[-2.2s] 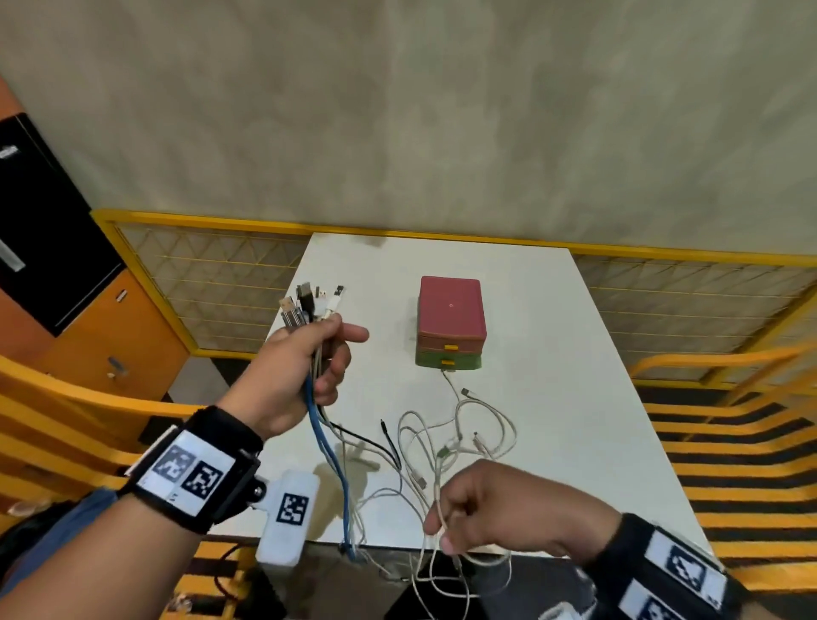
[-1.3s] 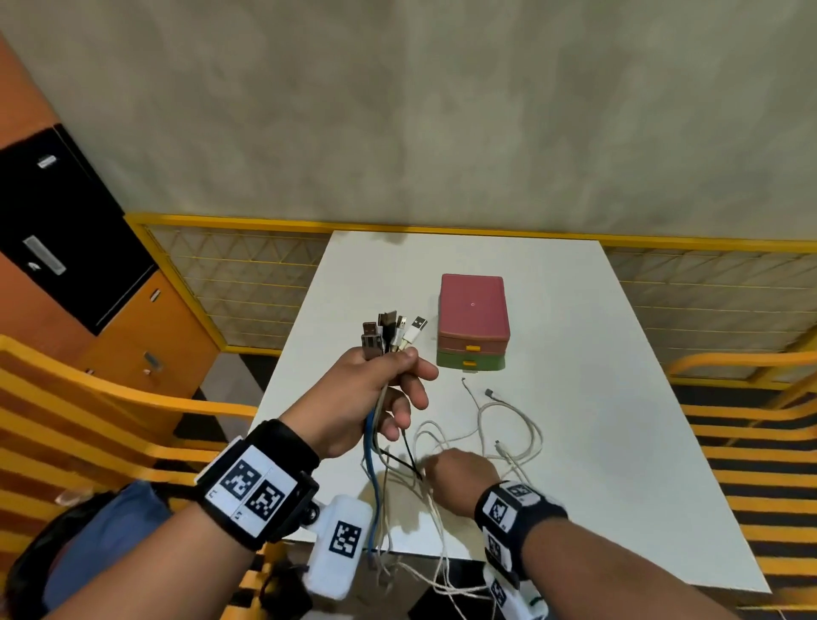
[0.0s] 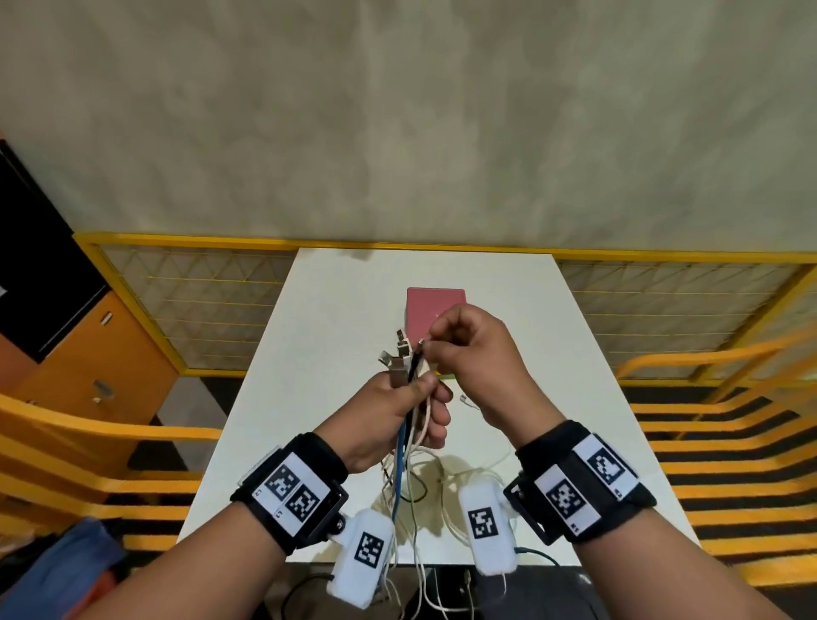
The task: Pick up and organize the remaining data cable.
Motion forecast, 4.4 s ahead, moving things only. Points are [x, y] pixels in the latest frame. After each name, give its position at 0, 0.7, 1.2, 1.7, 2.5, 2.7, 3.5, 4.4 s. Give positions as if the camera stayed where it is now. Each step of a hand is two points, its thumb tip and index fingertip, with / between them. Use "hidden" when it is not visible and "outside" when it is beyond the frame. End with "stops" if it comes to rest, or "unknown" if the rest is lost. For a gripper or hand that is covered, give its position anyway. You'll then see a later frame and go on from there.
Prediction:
bundle of data cables: [406, 403] [364, 393] [350, 395] [313, 441] [387, 409] [396, 416] [330, 481] [329, 479]
thick white data cable: [423, 403] [389, 405] [418, 375] [415, 402] [413, 446] [428, 440] [465, 409] [455, 401]
left hand: [431, 372]/[447, 398] [384, 351]/[409, 369] [371, 354]/[395, 382] [338, 414]/[343, 453] [426, 401]/[423, 385] [427, 423]/[428, 404] [368, 482]/[352, 484] [355, 500]/[342, 482]
right hand: [432, 348]/[437, 338] [382, 394]/[383, 372] [423, 369]/[420, 391] [441, 412]/[425, 379] [418, 362]/[383, 371] [431, 356]/[397, 376] [473, 345]/[461, 344] [509, 330]/[508, 346]

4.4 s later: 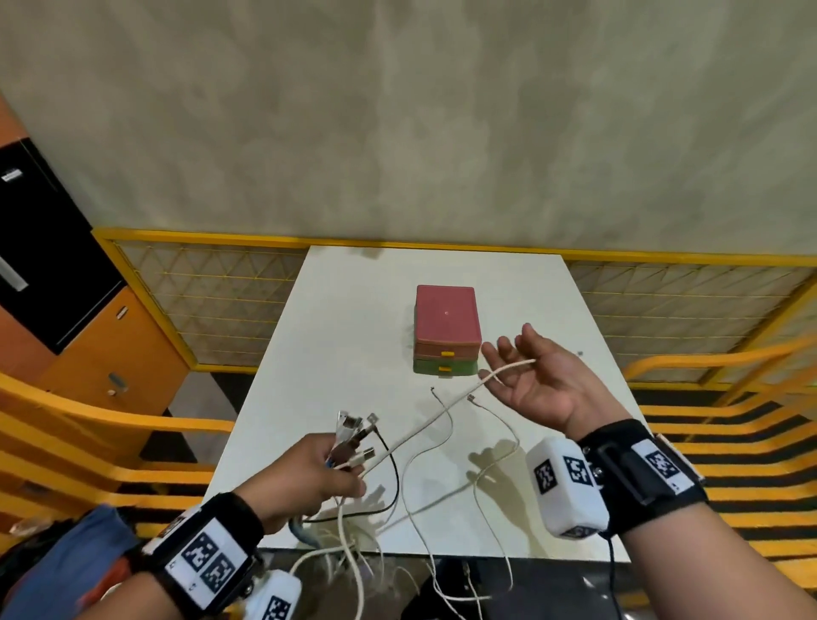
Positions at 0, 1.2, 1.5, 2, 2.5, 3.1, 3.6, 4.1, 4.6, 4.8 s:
bundle of data cables: [342, 467] [379, 386] [397, 389] [411, 385] [428, 368] [418, 364] [456, 385] [397, 445] [313, 453] [417, 418]
thin white data cable: [492, 460] [492, 460] [509, 427] [509, 411] [477, 331] [482, 373] [616, 411] [481, 400] [465, 412] [483, 431]
left hand: [368, 488]/[355, 470] [405, 354]/[420, 368] [423, 355]/[437, 383] [433, 349]/[453, 364] [444, 325]/[467, 339] [429, 312]/[446, 329] [470, 336]/[484, 354] [421, 413]/[420, 435] [348, 433]/[341, 459] [452, 411]/[450, 410]
right hand: [519, 326]/[518, 340] [453, 421]/[458, 428] [498, 432]/[511, 430] [501, 429]/[498, 427] [461, 370]/[449, 357] [471, 380]/[467, 375] [480, 396]/[468, 420] [466, 380]/[458, 383] [480, 386]/[472, 388] [463, 393]/[444, 398]

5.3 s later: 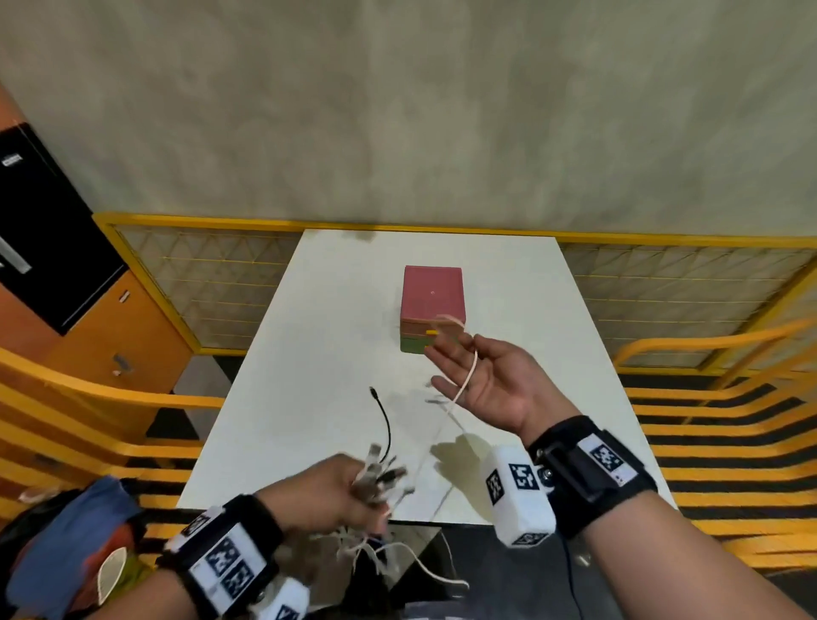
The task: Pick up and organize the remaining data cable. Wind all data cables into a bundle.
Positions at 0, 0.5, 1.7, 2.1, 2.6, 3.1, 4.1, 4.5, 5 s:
bundle of data cables: [373, 501] [352, 389] [376, 497] [351, 399] [382, 428] [364, 396] [371, 348] [341, 306] [398, 370]
thin white data cable: [467, 377] [441, 393] [450, 394] [426, 402] [436, 428] [446, 567] hidden hidden hidden
left hand: [385, 529]/[379, 514] [399, 382]/[381, 351] [395, 523]/[383, 508] [395, 396]/[383, 391] [416, 432]/[413, 426] [397, 377]/[395, 379] [407, 302]/[444, 314] [322, 190]/[396, 228] [399, 398]/[398, 424]
right hand: [469, 344]/[463, 342] [449, 364]/[437, 358] [450, 347]/[441, 342] [417, 367]/[400, 367] [419, 389]/[404, 390] [452, 560]/[447, 546] [371, 395]/[366, 402] [356, 426]/[359, 436] [403, 379]/[423, 382]

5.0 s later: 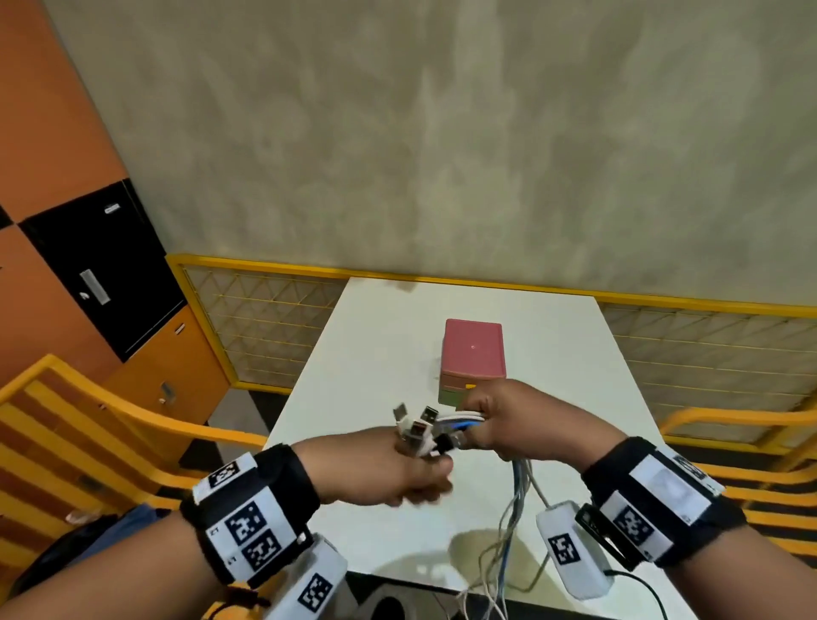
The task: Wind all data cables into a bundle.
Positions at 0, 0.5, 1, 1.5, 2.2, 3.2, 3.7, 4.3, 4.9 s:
bundle of data cables: [453, 428] [411, 382] [406, 371] [407, 451] [413, 393] [405, 432] [427, 421] [398, 379] [390, 378]
left hand: [455, 457]/[450, 483] [420, 325]/[460, 342] [418, 317]/[440, 306] [460, 456]/[465, 509] [430, 348]/[445, 362] [432, 397]/[457, 413] [438, 442]/[451, 444] [427, 363]/[433, 349] [410, 343]/[416, 353]
right hand: [456, 437]/[478, 443] [419, 408]/[410, 341] [418, 456]/[413, 448] [431, 486]/[434, 491] [419, 403]/[402, 352] [469, 465]/[460, 467] [452, 416]/[459, 426] [415, 442]/[402, 380] [464, 402]/[449, 415]

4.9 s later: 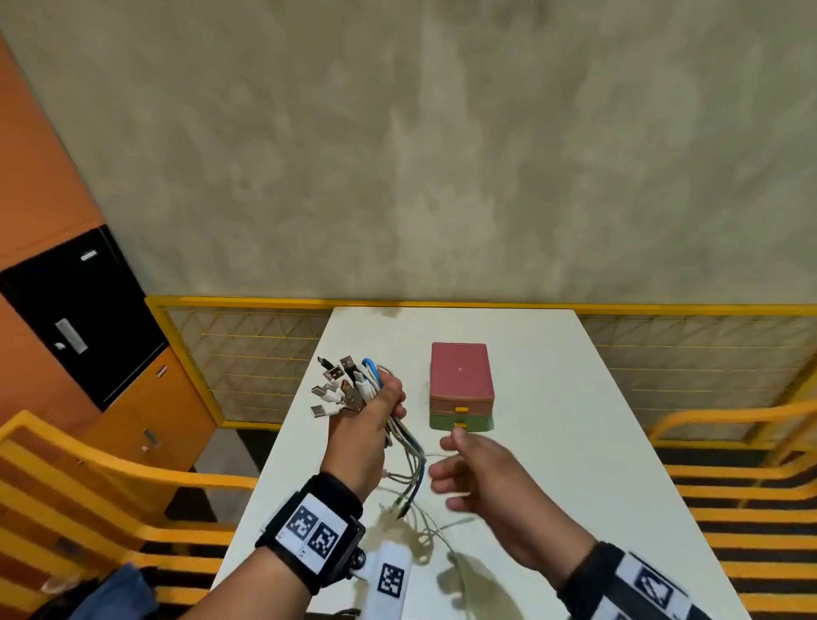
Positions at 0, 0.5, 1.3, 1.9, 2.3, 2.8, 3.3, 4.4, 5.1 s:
bundle of data cables: [377, 412] [432, 459] [437, 486] [445, 477] [448, 483] [448, 462] [451, 473] [426, 444] [441, 471]
left hand: [395, 375]/[401, 385] [443, 419]/[427, 448] [458, 490]/[470, 482] [435, 479]/[470, 458] [459, 462]/[475, 450] [461, 433]/[456, 419] [459, 441]/[463, 423] [415, 409]/[424, 398] [436, 432]/[448, 428]
right hand: [452, 430]/[439, 444] [450, 455]/[446, 417] [429, 459]/[486, 379] [429, 456]/[489, 364] [439, 455]/[428, 432] [450, 420]/[438, 407] [454, 411]/[431, 410] [488, 384]/[483, 365] [458, 436]/[442, 420]

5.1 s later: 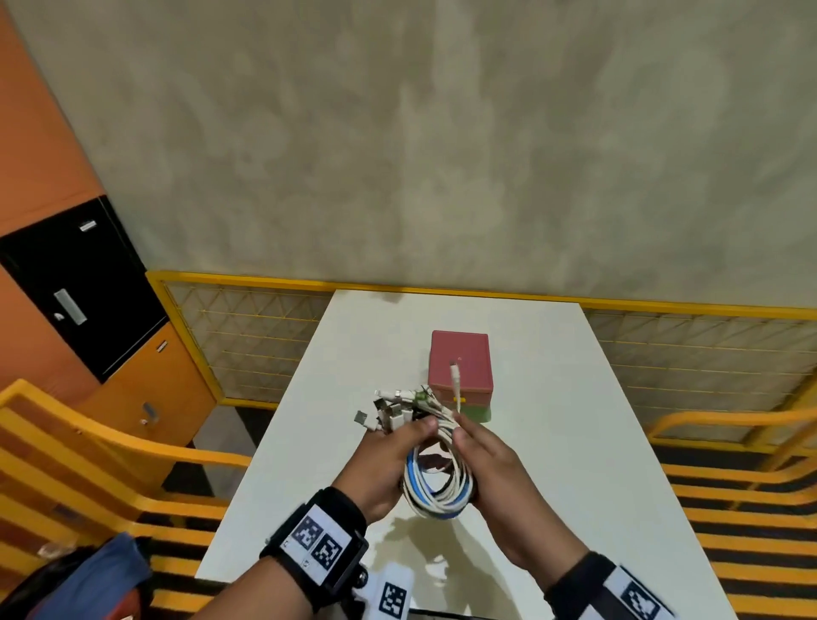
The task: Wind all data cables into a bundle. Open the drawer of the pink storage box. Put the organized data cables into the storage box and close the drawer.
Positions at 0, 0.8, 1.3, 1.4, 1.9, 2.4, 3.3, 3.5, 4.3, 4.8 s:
bundle of data cables: [434, 463] [453, 473] [447, 482] [443, 485] [403, 440] [371, 427] [383, 460] [384, 462] [456, 428] [466, 429]
pink storage box drawer: [462, 398] [462, 398] [462, 398] [462, 398] [462, 398] [459, 395] [461, 440] [461, 438] [464, 413] [464, 413]
left hand: [431, 423]/[443, 419] [472, 450]/[480, 435] [460, 450]/[468, 446] [455, 451]/[463, 447] [409, 412]/[414, 414] [378, 401]/[383, 407] [390, 433]/[394, 438] [391, 435]/[397, 440] [471, 404]/[476, 406] [467, 388]/[470, 394]
right hand: [453, 428]/[437, 412] [469, 445]/[456, 431] [451, 457]/[457, 423] [456, 463]/[469, 420] [461, 402]/[448, 414] [455, 398]/[450, 404] [457, 454]/[436, 459] [455, 453]/[435, 461] [477, 413]/[468, 395] [483, 420]/[473, 415]

